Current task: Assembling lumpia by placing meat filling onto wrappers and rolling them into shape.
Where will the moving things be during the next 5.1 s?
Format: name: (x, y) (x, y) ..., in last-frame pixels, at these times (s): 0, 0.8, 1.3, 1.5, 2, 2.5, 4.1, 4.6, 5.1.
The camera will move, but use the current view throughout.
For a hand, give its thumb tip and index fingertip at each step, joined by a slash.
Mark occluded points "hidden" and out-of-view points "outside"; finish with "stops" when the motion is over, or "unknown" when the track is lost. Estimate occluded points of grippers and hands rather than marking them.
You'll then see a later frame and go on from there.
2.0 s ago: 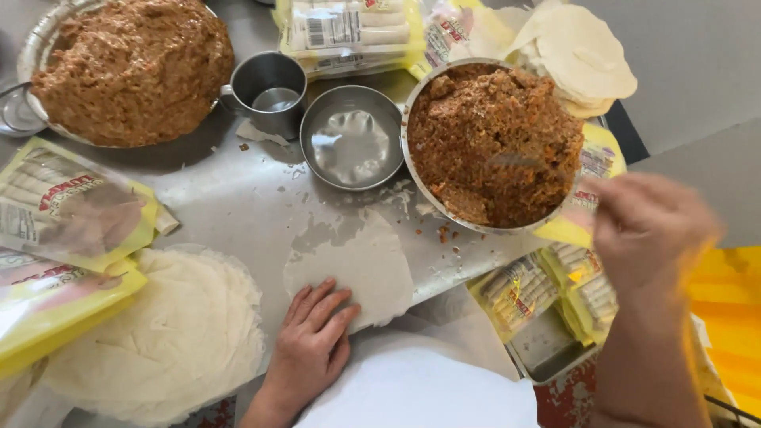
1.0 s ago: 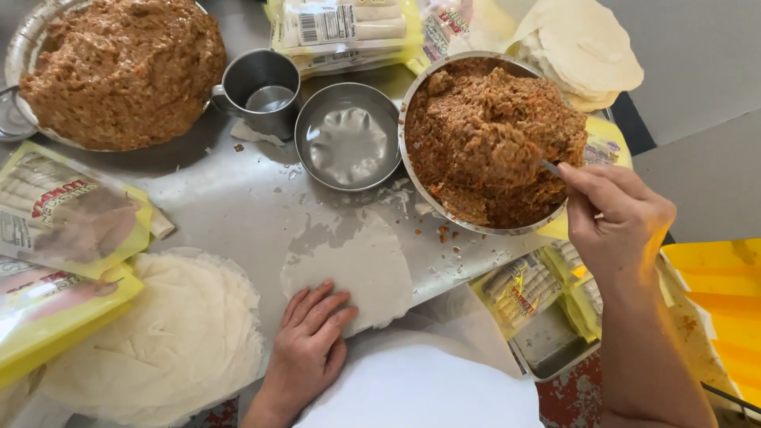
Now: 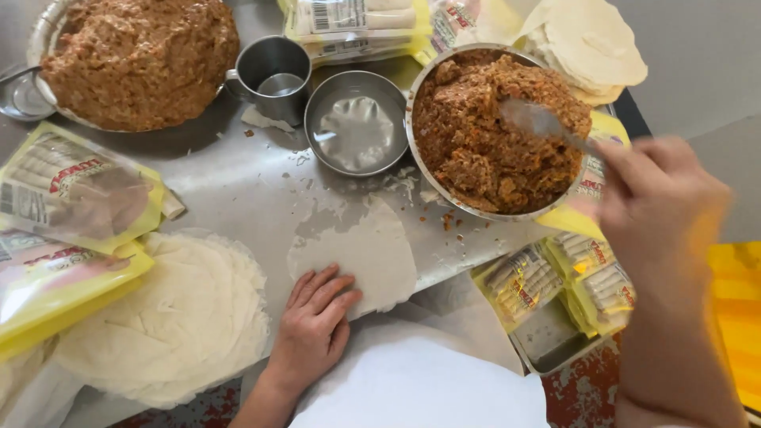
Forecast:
metal fork: (568, 137) (519, 136) (514, 172) (536, 175) (537, 176) (543, 197) hidden (533, 154) (533, 154)
thin lumpia wrapper: (356, 257) (356, 257) (356, 257) (356, 257) (356, 257) (356, 257) (356, 257) (370, 238) (360, 255)
left hand: (336, 312)/(355, 298) (338, 313)/(354, 301) (334, 324)/(355, 305) (329, 318)/(345, 306) (332, 307)/(333, 307) (340, 308)/(341, 299) (343, 305)/(335, 310) (351, 256)/(354, 230) (330, 283)/(326, 278)
right hand: (606, 153)/(594, 142) (564, 156)/(539, 138) (552, 181)/(532, 171) (580, 187)/(554, 180) (593, 186)/(566, 186) (593, 193)/(569, 195) unknown

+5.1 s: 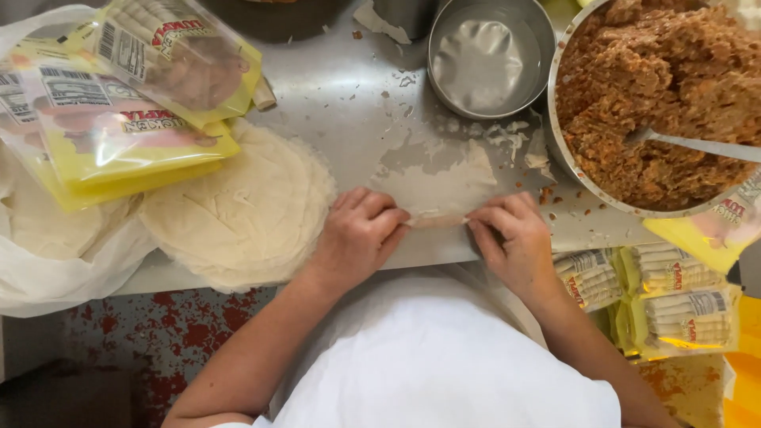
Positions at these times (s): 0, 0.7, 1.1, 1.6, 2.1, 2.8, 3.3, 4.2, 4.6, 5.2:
thin lumpia wrapper: (436, 204) (425, 201) (419, 199) (418, 196) (414, 195) (439, 190) (437, 185) (434, 157) (433, 167) (334, 135)
left hand: (404, 225)/(402, 219) (407, 210)/(384, 211) (391, 229)/(385, 212) (380, 216)/(386, 210) (374, 212)/(382, 207) (436, 213)/(441, 190) (422, 195)/(421, 191) (419, 163)/(418, 146) (420, 175)/(425, 142) (310, 207)/(277, 167)
right hand: (472, 220)/(471, 217) (441, 220)/(441, 214) (444, 215)/(441, 212) (448, 212)/(444, 214) (441, 220)/(437, 220) (453, 214)/(443, 209) (459, 187)/(446, 177) (450, 151)/(444, 139) (448, 155)/(441, 146) (344, 150)/(340, 124)

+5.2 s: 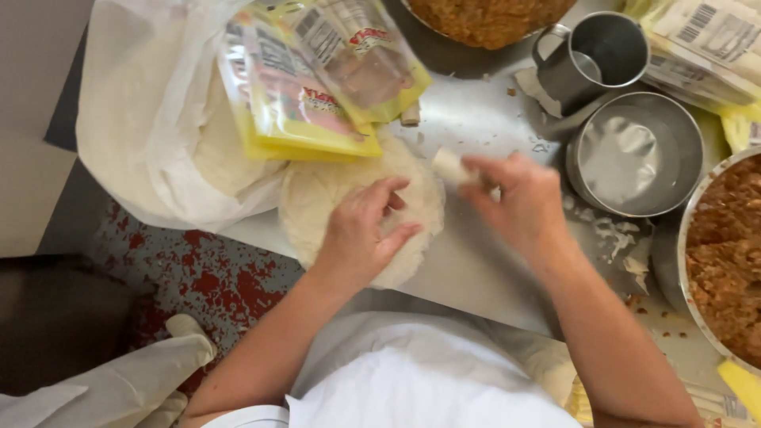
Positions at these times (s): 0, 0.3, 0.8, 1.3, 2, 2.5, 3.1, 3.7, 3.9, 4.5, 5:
thin lumpia wrapper: (454, 169) (468, 104) stops
thin lumpia wrapper: hidden (372, 212) (384, 215) (392, 214) (440, 224) (470, 232) (691, 230) (513, 270) stops
left hand: (423, 228)/(408, 182) (344, 249)/(337, 236) (348, 248)/(341, 225) (368, 188)/(360, 184) (388, 148)/(439, 148) (474, 216)/(482, 218) (375, 193)/(404, 172) (469, 322)/(512, 294) (497, 324)/(496, 309) (479, 307)/(499, 281) (485, 293)/(484, 292)
right hand: (464, 187)/(471, 164) (423, 167)/(420, 156) (451, 221)/(449, 215) (449, 239)/(437, 223) (476, 197)/(480, 196) (491, 240)/(514, 160) (726, 224)/(753, 192) (603, 205)/(625, 173) (576, 187)/(601, 163) (502, 244)/(523, 192) (549, 293)/(538, 292)

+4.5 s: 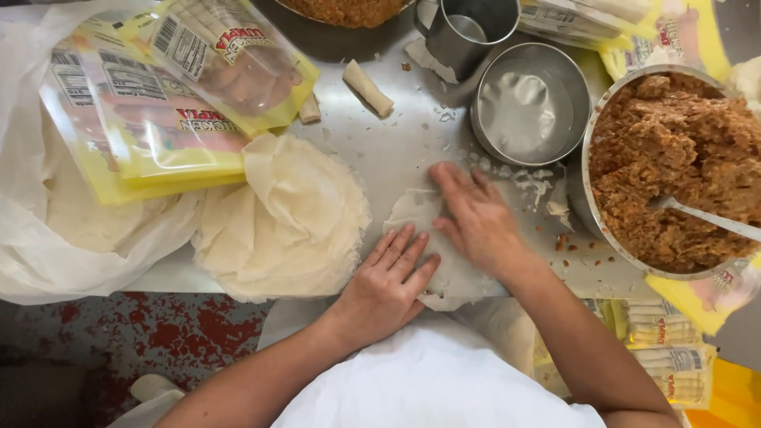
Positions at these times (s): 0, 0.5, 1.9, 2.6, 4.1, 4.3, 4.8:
metal fork: (713, 219) (713, 219) (727, 233) (704, 251) hidden (667, 266) (667, 266)
thin lumpia wrapper: (442, 244) (442, 244) (442, 244) (442, 244) (442, 244) (442, 244) (462, 232)
left hand: (427, 289)/(438, 259) (429, 274)/(427, 274) (436, 294)/(453, 283) (442, 292)/(456, 283) (440, 293)/(434, 290) (441, 298)/(434, 294) (428, 216)/(427, 209)
right hand: (432, 222)/(439, 167) (490, 257)/(479, 258) (752, 241)/(711, 240) (717, 264)/(696, 257) unknown

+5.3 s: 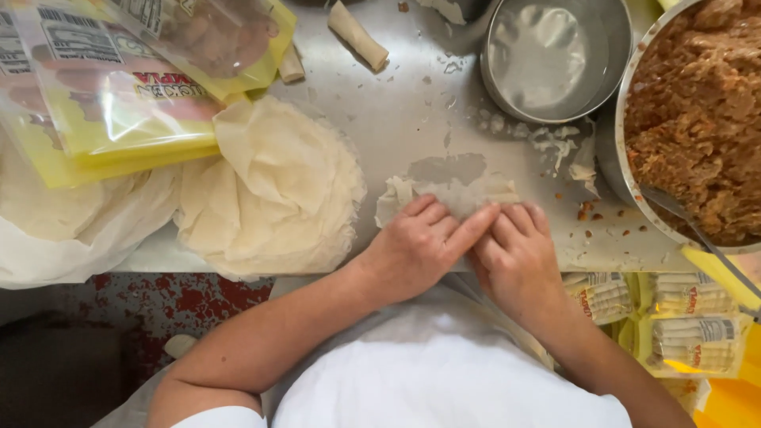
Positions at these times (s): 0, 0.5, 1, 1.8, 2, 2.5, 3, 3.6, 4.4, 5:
thin lumpia wrapper: (452, 200) (458, 218) (463, 212) (457, 200) (455, 203) (457, 192) (459, 197) (464, 205) (457, 181) (462, 193)
left hand: (463, 228)/(498, 207) (428, 247)/(417, 234) (424, 230)/(414, 214) (458, 230)/(473, 213) (458, 236)/(469, 225) (468, 250)/(473, 221) (467, 250)/(475, 224) (451, 212)/(444, 212) (452, 188)/(457, 166) (445, 208)/(471, 157)
right hand: (468, 236)/(476, 230) (494, 235)/(499, 235) (512, 241)/(500, 237) (477, 233)/(471, 227) (496, 218)/(478, 196) (497, 103)/(521, 65) (504, 185)/(508, 141) (483, 224)/(480, 213) (472, 181)/(476, 172) (480, 176)/(474, 167)

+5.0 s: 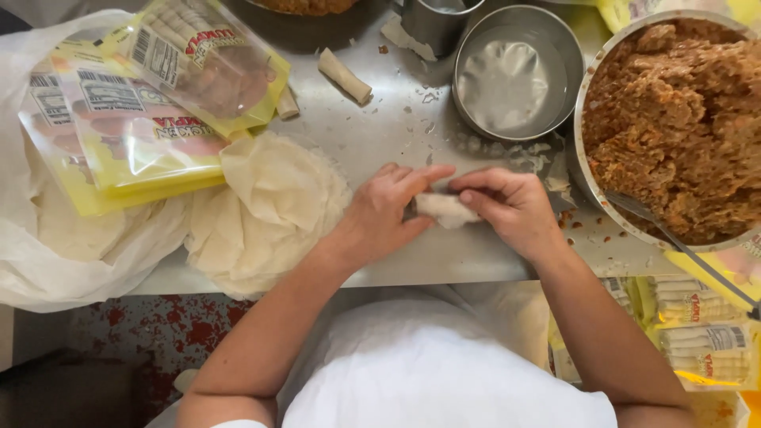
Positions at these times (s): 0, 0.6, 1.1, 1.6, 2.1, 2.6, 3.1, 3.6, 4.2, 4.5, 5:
metal fork: (678, 244) (678, 244) (678, 244) (678, 244) (678, 244) (678, 244) (678, 244) (678, 244) (651, 217) (712, 240) (711, 252)
thin lumpia wrapper: (447, 208) (410, 221) (365, 126) (337, 110) stops
thin lumpia wrapper: (276, 182) (276, 182) (265, 186) (361, 173) (391, 185) (429, 180) (439, 230) stops
left hand: (431, 222)/(448, 174) (403, 241)/(401, 209) (279, 210)/(266, 193) (230, 211)/(226, 196) (366, 198)/(359, 188) (368, 192)/(347, 176) (395, 242)/(403, 202) (421, 300)/(435, 253) (414, 283)/(428, 254) (411, 279)/(428, 253) (413, 275)/(431, 252)
right hand: (460, 192)/(454, 183) (411, 255)/(402, 201) (371, 145)/(367, 118) (354, 165)/(366, 141) (423, 211)/(430, 200) (490, 195)/(487, 184) (503, 140)/(492, 115) (429, 223)/(426, 167) (665, 236)/(655, 218) outside/(751, 256) outside/(751, 268)

